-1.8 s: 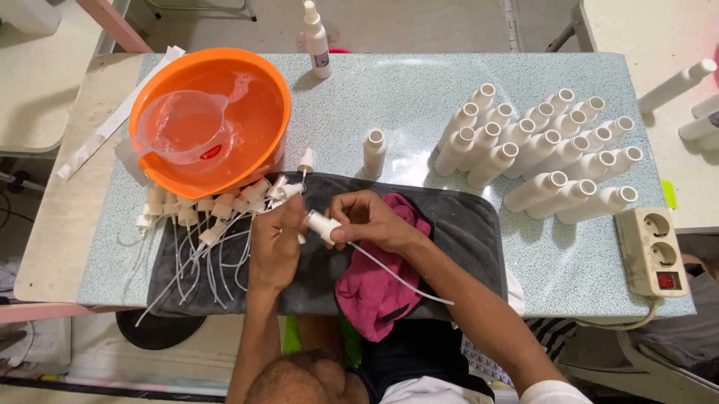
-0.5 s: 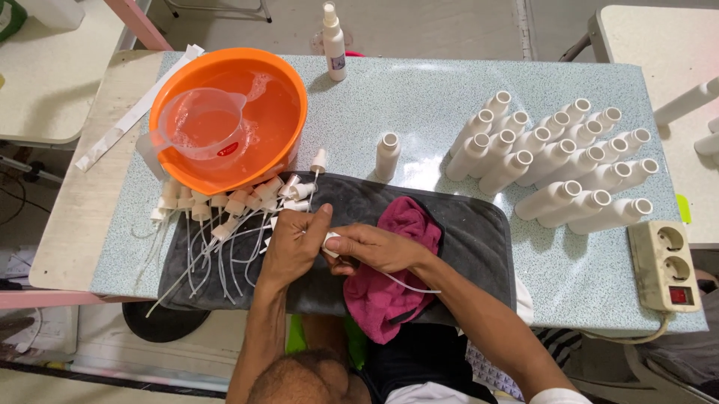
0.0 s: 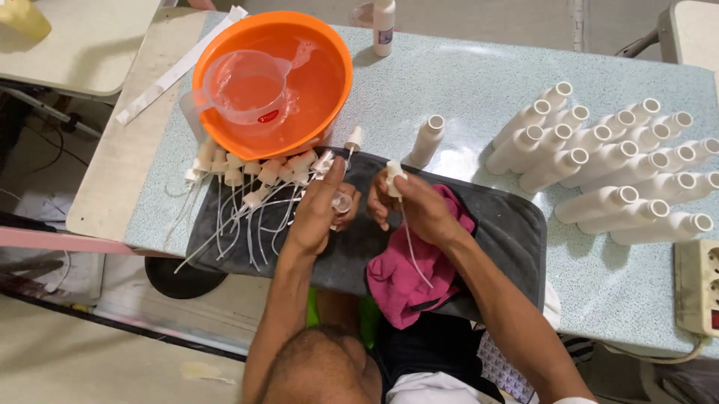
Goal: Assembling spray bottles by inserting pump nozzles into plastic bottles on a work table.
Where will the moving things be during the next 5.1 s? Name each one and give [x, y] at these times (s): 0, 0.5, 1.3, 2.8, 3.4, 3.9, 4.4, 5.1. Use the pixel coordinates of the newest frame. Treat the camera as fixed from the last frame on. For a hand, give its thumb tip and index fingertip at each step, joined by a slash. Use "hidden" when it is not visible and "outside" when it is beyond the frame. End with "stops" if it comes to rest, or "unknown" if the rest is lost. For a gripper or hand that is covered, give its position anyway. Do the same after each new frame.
white spray pump with tube: [395, 180] [407, 186] [421, 172] [403, 206] [419, 187] [419, 189] [416, 180] [423, 177]
small clear plastic cap: [342, 203] [363, 206] [375, 191] [373, 199] [377, 196] [374, 194] [375, 195] [377, 188]
crumpled white tissue: hidden [355, 227] [338, 187] [353, 196] [356, 197] [356, 197] [362, 200] [366, 191]
left hand: [339, 162]/[337, 219] [360, 167]/[363, 220] [343, 186]/[351, 171] [353, 202]/[354, 185] [355, 202]/[351, 192] [356, 207]/[351, 197] [358, 205]/[358, 202] [360, 196]/[360, 193]
right hand: [395, 174]/[377, 190] [365, 218]/[397, 199] [376, 192]/[407, 186] [362, 200]/[390, 208] [365, 208]/[405, 199] [371, 200]/[404, 198] [371, 202]/[403, 195] [376, 192]/[408, 193]

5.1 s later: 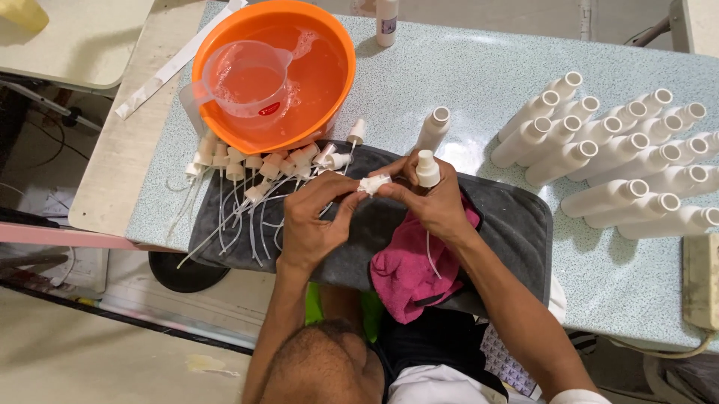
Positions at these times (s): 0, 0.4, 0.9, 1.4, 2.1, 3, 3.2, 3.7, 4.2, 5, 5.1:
white spray pump with tube: [428, 171] [427, 184] [435, 182] [425, 188] [423, 189] [418, 183] [421, 182] [426, 173] [417, 170] [421, 180] [422, 180]
small clear plastic cap: [381, 182] [381, 190] [384, 182] [377, 186] [374, 185] [371, 186] [373, 184] [362, 174] [382, 183] [374, 205] [374, 205]
crumpled white tissue: [370, 185] [372, 192] [372, 185] [359, 191] [362, 177] [348, 177] [355, 176] [338, 167] [364, 177] [361, 183] [361, 182]
left hand: [363, 190]/[364, 187] [367, 198]/[363, 196] [367, 189]/[365, 189] [364, 195]/[353, 192] [361, 169]/[355, 172] [359, 173]/[351, 172] [356, 172]/[353, 171] [352, 173]/[336, 166] [378, 186]/[366, 173] stops
right hand: [380, 186]/[413, 186] [376, 194]/[410, 197] [382, 188]/[419, 194] [371, 195]/[408, 197] [370, 197]/[404, 201] [366, 198]/[398, 195] [366, 197]/[401, 195] [380, 175]/[409, 189] [388, 173]/[404, 185] [375, 201]/[411, 196] [374, 201]/[411, 197]

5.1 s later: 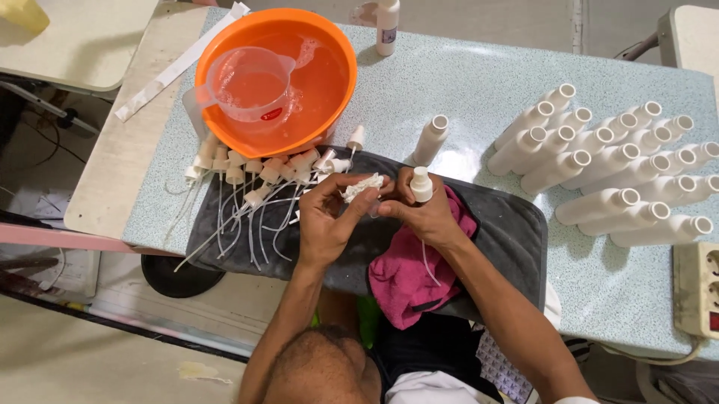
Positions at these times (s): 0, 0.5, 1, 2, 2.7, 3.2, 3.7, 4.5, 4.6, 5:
white spray pump with tube: [421, 186] [431, 188] [417, 188] [391, 199] [368, 190] [368, 186] [367, 191] [359, 199] stops
small clear plastic cap: [374, 210] [379, 196] [368, 202] hidden [373, 212] hidden hidden hidden hidden hidden
crumpled white tissue: [362, 187] [367, 189] [342, 179] [370, 189] [343, 185] [332, 176] [343, 190] [335, 191] [330, 184] [330, 184]
left hand: [378, 192]/[371, 181] [378, 192]/[372, 181] [348, 177]/[344, 172] [389, 190]/[383, 184] [363, 185]/[359, 175] [340, 174]/[340, 169] [368, 184]/[365, 184] [359, 183]/[357, 185] [350, 175]/[349, 174] [361, 175]/[360, 174]
right hand: [374, 206]/[410, 203] [376, 212]/[417, 203] [368, 217]/[403, 209] [368, 213]/[379, 204] [361, 219]/[351, 199] [362, 195]/[356, 187] [359, 202]/[366, 180] [361, 203]/[358, 190] [359, 202]/[355, 191] [364, 197]/[359, 191]

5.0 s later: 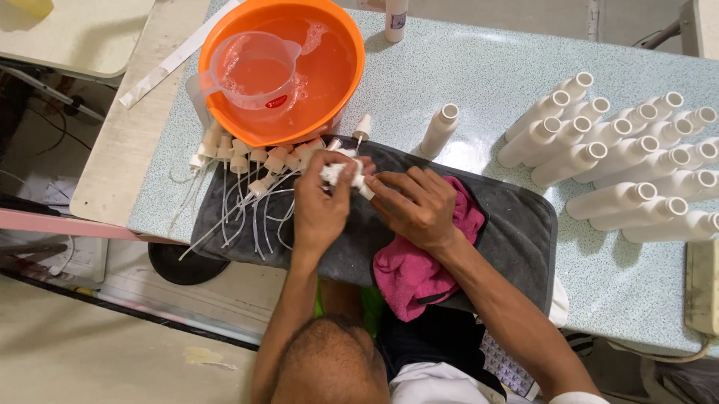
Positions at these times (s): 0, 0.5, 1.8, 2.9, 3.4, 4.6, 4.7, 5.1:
white spray pump with tube: [365, 187] [373, 185] [382, 195] [408, 149] [407, 147] [375, 182] stops
small clear plastic cap: hidden hidden hidden [396, 180] [392, 180] [359, 175] stops
crumpled white tissue: [336, 174] [312, 171] [343, 189] [348, 204] [358, 204] [324, 196] [329, 198] [355, 209]
left hand: [369, 165]/[367, 163] [326, 154]/[327, 152] [362, 178]/[370, 174] [391, 187]/[388, 179] [396, 195]/[388, 174] [354, 169]/[360, 152] [354, 169]/[367, 157] [348, 162]/[381, 157]
right hand: [371, 188]/[366, 181] [372, 187]/[375, 176] [371, 217]/[373, 187] [429, 143]/[392, 150] [426, 142]/[390, 148] [368, 197]/[367, 163] [368, 199]/[368, 154] [370, 199]/[363, 163]

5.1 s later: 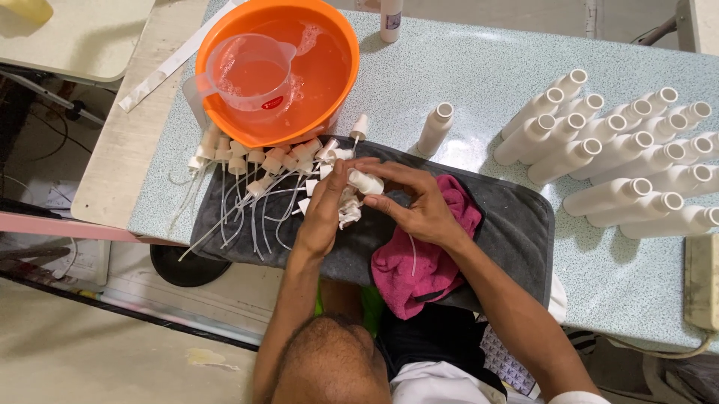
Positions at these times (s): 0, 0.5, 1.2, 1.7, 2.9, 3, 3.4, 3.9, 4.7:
white spray pump with tube: [368, 184] [367, 191] [371, 188] [399, 143] [378, 163] [380, 168] [388, 150] [386, 170] [381, 173]
small clear plastic cap: [355, 177] [362, 192] [366, 189] [403, 127] [385, 151] [387, 157] [395, 137] [395, 161] [387, 164]
crumpled white tissue: [348, 208] [350, 221] [351, 213] [338, 201] hidden hidden hidden hidden [338, 194]
white plastic bottle: [435, 129] [435, 129] [435, 129] [435, 129] [435, 129] [435, 129] [435, 129] [435, 129] [426, 146]
left hand: [340, 161]/[374, 156] [360, 162]/[394, 173] [365, 167]/[393, 162] [376, 184]/[380, 175] [356, 196]/[360, 210] [356, 197]/[359, 210] [366, 192]/[372, 206] [359, 200]/[360, 212] [336, 200]/[334, 171]
right hand: [363, 198]/[355, 162] [361, 200]/[354, 177] [367, 196]/[365, 173] [411, 151]/[383, 136] [510, 146]/[457, 141] [519, 138]/[478, 124] [466, 138]/[486, 86] [424, 144]/[436, 112] [403, 164]/[426, 131]

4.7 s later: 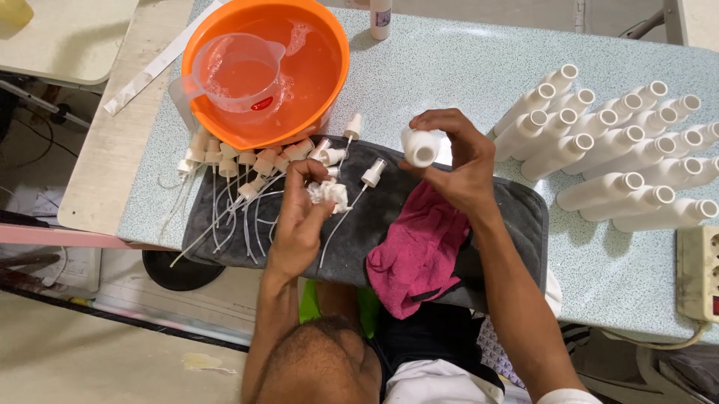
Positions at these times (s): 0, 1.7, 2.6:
crumpled white tissue: [330, 195] hidden [403, 204]
white plastic bottle: [419, 145] [442, 129] [468, 124]
left hand: [328, 201]/[326, 172] [471, 196]/[435, 119] [401, 214]/[396, 196]
right hand: [396, 163]/[418, 130] [462, 134]/[406, 109] [495, 112]/[456, 96]

